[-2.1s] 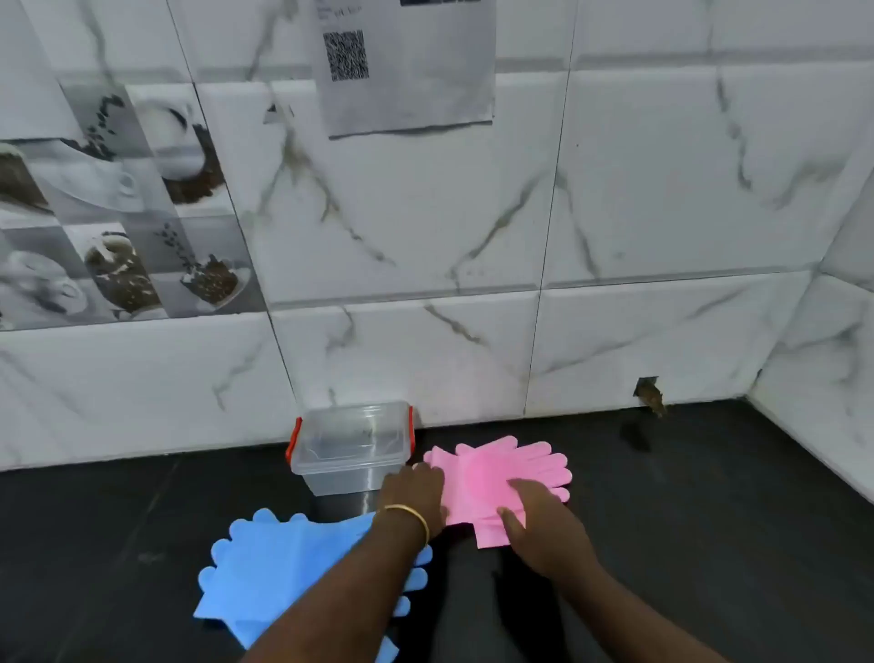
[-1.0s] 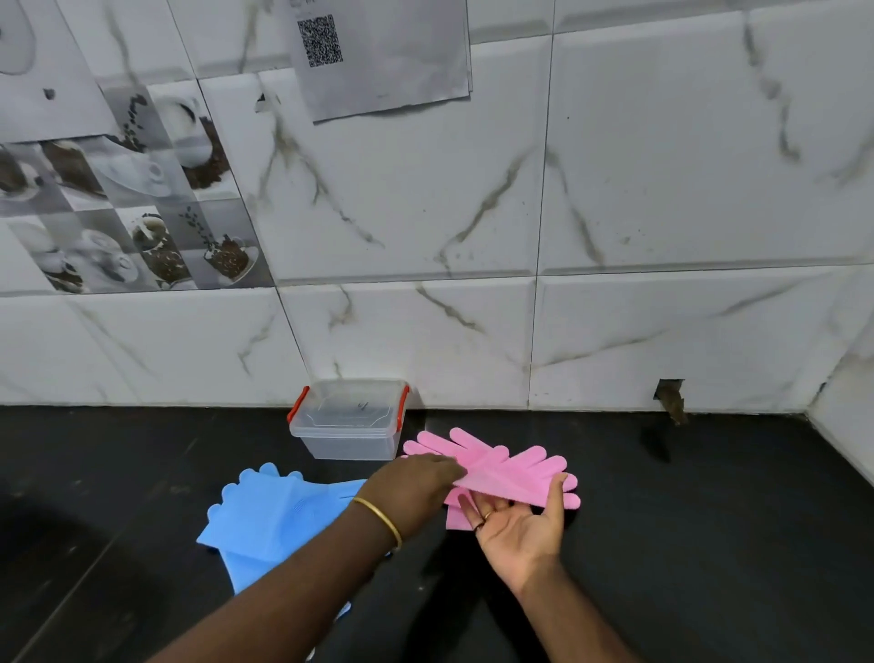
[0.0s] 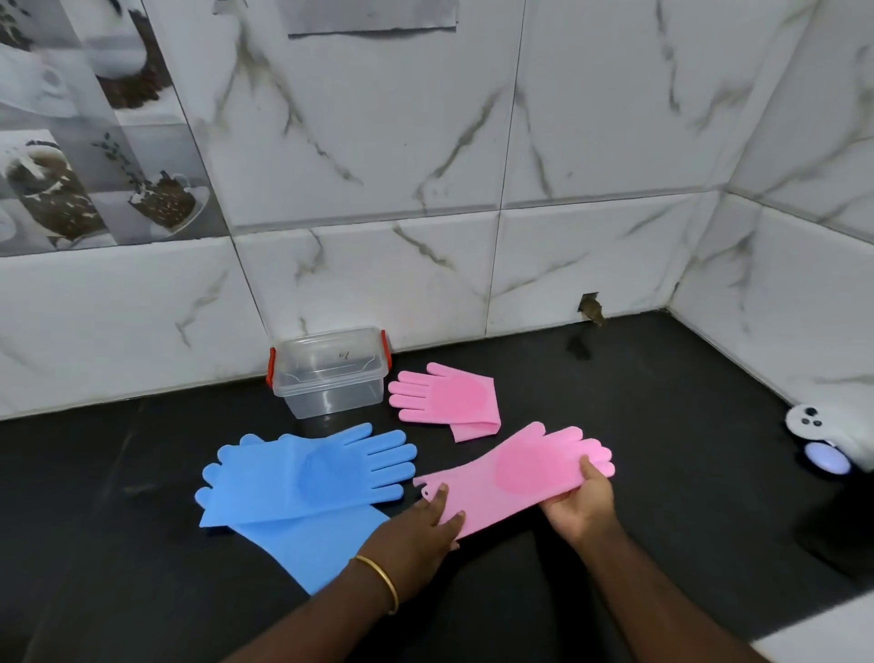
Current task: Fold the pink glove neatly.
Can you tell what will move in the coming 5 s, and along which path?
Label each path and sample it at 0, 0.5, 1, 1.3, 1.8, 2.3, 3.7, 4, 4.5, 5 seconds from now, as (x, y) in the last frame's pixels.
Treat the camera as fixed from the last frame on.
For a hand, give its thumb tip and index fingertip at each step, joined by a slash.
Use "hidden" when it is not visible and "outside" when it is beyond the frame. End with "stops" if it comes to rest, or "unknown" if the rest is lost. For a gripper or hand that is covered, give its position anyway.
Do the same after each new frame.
pink silicone glove: (516, 476) (507, 493) (516, 497) stops
pink silicone glove: (457, 402) (457, 402) (457, 402) (454, 387) (450, 374) (440, 368) (517, 315) (514, 382) (526, 474) (521, 487)
left hand: (453, 545)/(464, 505) (450, 565)/(456, 523) (462, 560)/(456, 522) (460, 558)/(454, 525) (475, 497)/(454, 494) (430, 377)/(411, 387) (478, 300)/(451, 264) (458, 391)/(434, 346) (456, 529)/(434, 470) (452, 541)/(429, 486)
right hand: (581, 457)/(555, 447) (584, 478)/(597, 474) (481, 436)/(477, 428) (473, 422)/(472, 417) (472, 362)/(463, 344) (468, 345)/(470, 332) (518, 332)/(507, 320) (634, 354)/(565, 354) (588, 432)/(569, 432) (583, 454)/(570, 451)

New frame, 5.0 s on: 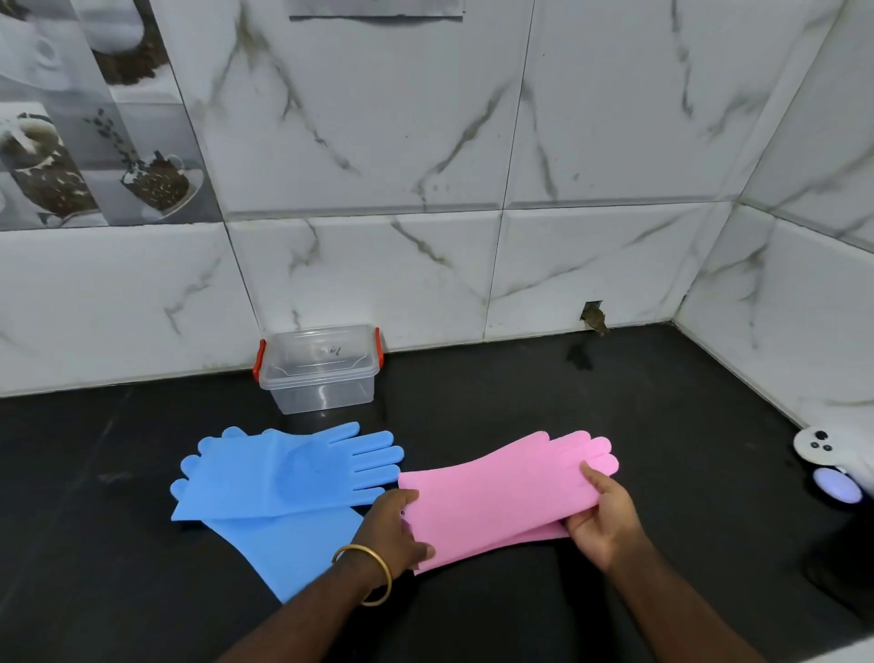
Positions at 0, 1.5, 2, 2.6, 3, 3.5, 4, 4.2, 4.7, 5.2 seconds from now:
pink silicone glove: (526, 536) (526, 536) (510, 461) (493, 458) (528, 443) (562, 453) (552, 428) (572, 435) (548, 442) (577, 408)
pink silicone glove: (508, 495) (504, 453) (500, 455) (483, 455) (524, 440) (548, 449) (535, 429) (556, 437) (536, 442) (562, 411)
left hand: (434, 549)/(414, 490) (438, 467)/(409, 425) (442, 485)/(425, 437) (443, 477)/(430, 424) (464, 457)/(453, 405) (549, 440)/(532, 413) (599, 454)/(562, 416) (551, 446)/(542, 425) (510, 445)/(485, 451) (546, 404)/(539, 392)
right hand: (576, 464)/(562, 460) (578, 437)/(581, 422) (522, 423)/(535, 395) (482, 407)/(479, 392) (480, 413)/(474, 402) (562, 383)/(542, 391) (577, 403)/(574, 391) (562, 407)/(546, 399) (539, 457)/(526, 434) (563, 375)/(548, 396)

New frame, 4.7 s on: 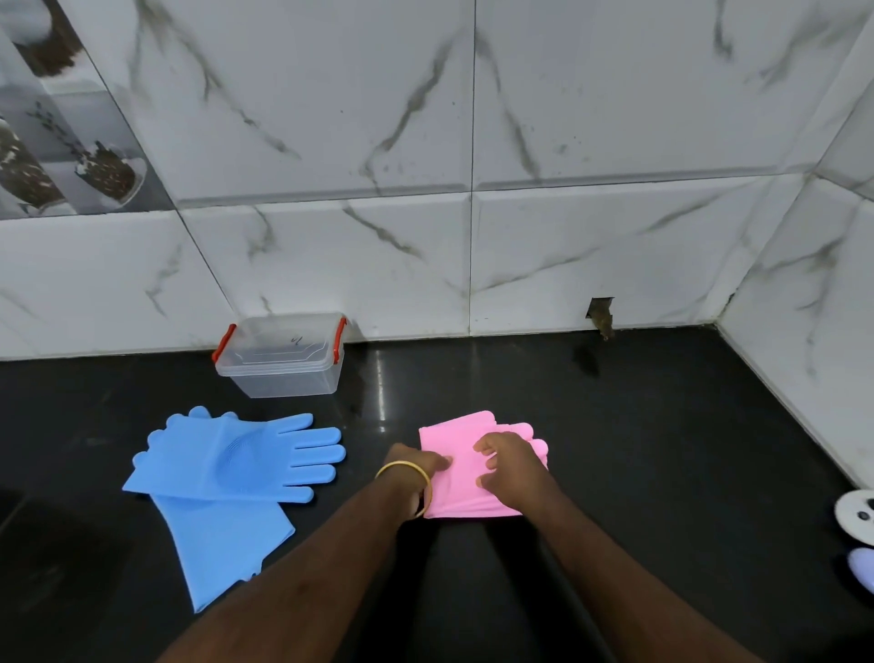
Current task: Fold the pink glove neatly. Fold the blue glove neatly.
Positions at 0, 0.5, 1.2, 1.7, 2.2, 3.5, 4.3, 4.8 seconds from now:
pink silicone glove: (471, 472) (484, 446) (382, 417) (400, 499) (434, 468) (397, 478) stops
pink silicone glove: (472, 465) (481, 441) (371, 424) (391, 507) (430, 474) (389, 482) stops
blue silicone glove: (232, 461) (232, 461) (232, 461) (232, 461) (232, 461) (249, 462) (214, 444) (305, 341)
left hand: (451, 461)/(430, 463) (481, 426)/(472, 412) (357, 413)/(365, 437) (377, 494)/(383, 475) (410, 492)/(403, 453) (161, 457)/(147, 440) (219, 397)/(211, 392) (280, 314)/(283, 280)
right hand: (482, 479)/(476, 450) (504, 396)/(494, 415) (409, 395)/(422, 388) (453, 498)/(445, 485) (479, 486)/(509, 449) (293, 509)/(329, 473) (183, 524)/(192, 491) (262, 375)/(314, 340)

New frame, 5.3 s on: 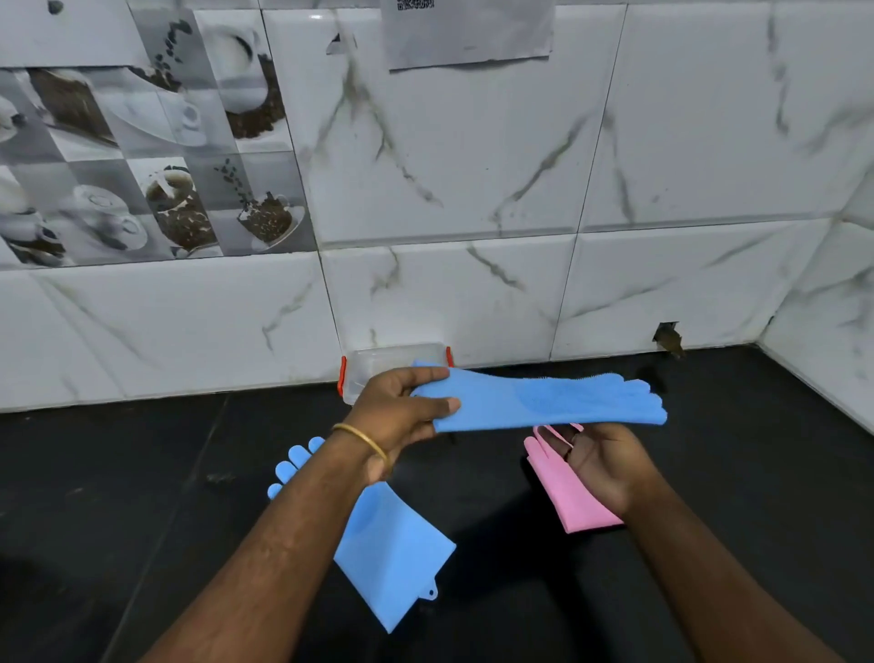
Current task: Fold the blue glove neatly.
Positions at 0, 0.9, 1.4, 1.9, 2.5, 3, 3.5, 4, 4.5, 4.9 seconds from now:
blue silicone glove: (535, 401) (426, 528) (428, 535) (431, 532) (366, 561) stops
blue silicone glove: (376, 533) (376, 533) (332, 512) (341, 503) (383, 371) (437, 426) (453, 413) (458, 430) (426, 401) (460, 433)
left hand: (456, 405)/(450, 376) (366, 555)/(364, 508) (321, 504)/(305, 510) (315, 454)/(308, 452) (396, 377)/(388, 376) (330, 401)/(329, 417) (386, 449)/(404, 448) (422, 387)/(409, 355) (428, 381)/(411, 336) (382, 440)/(373, 392)
right hand: (569, 411)/(558, 389) (526, 498)/(514, 483) (493, 541)/(499, 504) (463, 564)/(453, 536) (445, 377)/(388, 412) (452, 409)/(419, 398) (470, 399)/(443, 390) (483, 461)/(464, 450) (399, 414)/(393, 399) (527, 435)/(519, 411)

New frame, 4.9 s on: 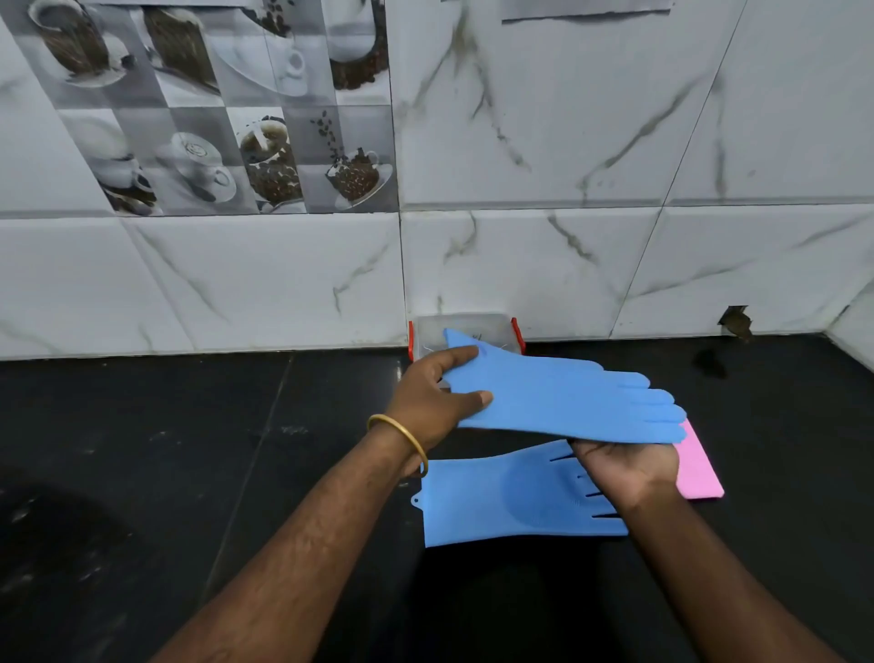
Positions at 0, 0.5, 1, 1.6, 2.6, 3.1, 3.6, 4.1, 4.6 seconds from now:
blue silicone glove: (516, 496) (516, 496) (516, 496) (516, 496) (508, 489) (484, 481) (502, 481) (555, 463) (594, 469)
blue silicone glove: (560, 396) (543, 471) (527, 489) (526, 495) (499, 488) (482, 485) (491, 481) (525, 466) (546, 471)
left hand: (489, 397)/(475, 351) (458, 511)/(450, 453) (448, 528)/(432, 465) (442, 503)/(420, 471) (414, 465)/(403, 435) (424, 520)/(412, 454) (479, 479)/(457, 407) (577, 477)/(553, 447) (554, 476)/(526, 432)
right hand: (622, 403)/(606, 381) (637, 461)/(605, 427) (615, 484)/(586, 453) (608, 495)/(623, 470) (584, 489)/(613, 477) (501, 453)/(509, 434) (503, 431)/(491, 433) (608, 429)/(593, 431) (570, 470)/(554, 475)

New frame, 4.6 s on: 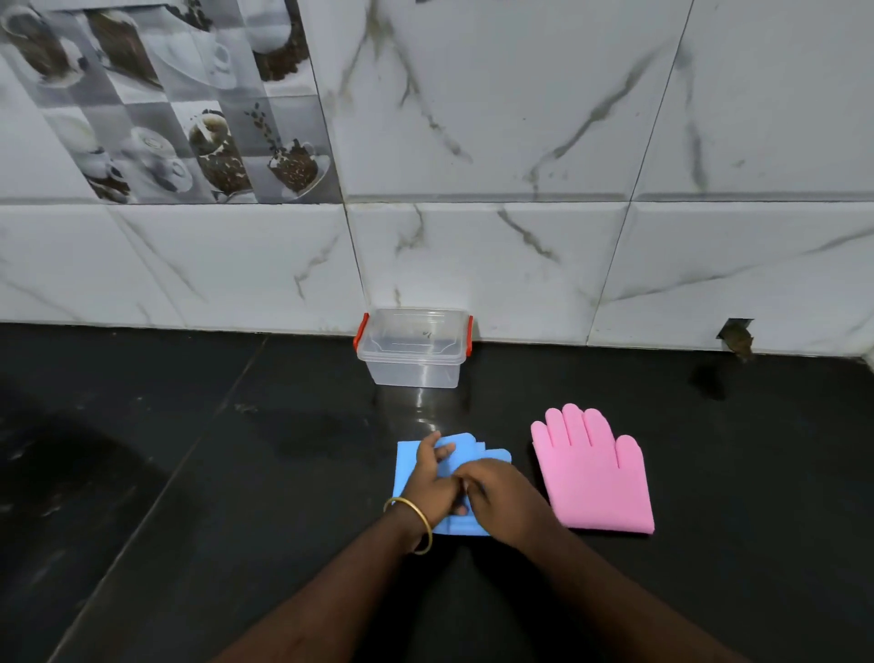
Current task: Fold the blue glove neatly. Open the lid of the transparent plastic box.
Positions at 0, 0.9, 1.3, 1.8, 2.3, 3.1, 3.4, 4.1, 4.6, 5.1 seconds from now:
blue silicone glove: (451, 485) (462, 456) (370, 428) (232, 401) (248, 468) (261, 465) stops
blue silicone glove: (451, 478) (463, 451) (375, 434) (235, 407) (248, 473) (261, 470) stops
transparent plastic box with red latches: (414, 347) (414, 347) (414, 347) (414, 347) (414, 347) (405, 345) (417, 344) (415, 407) (417, 444) (420, 444)
left hand: (461, 485)/(445, 436) (446, 440)/(455, 423) (382, 458)/(381, 426) (231, 409)/(238, 385) (240, 481)/(241, 455) (359, 353)/(350, 343) (374, 340)/(358, 318) (364, 409)/(343, 381) (372, 447)/(350, 392) (415, 470)/(400, 418)
right hand: (472, 481)/(456, 484) (495, 408)/(468, 446) (405, 433)/(401, 431) (272, 429)/(276, 403) (286, 493)/(299, 471) (424, 356)/(458, 320) (431, 343)/(468, 314) (432, 416)/(483, 387) (448, 451)/(462, 445) (491, 453)/(477, 468)

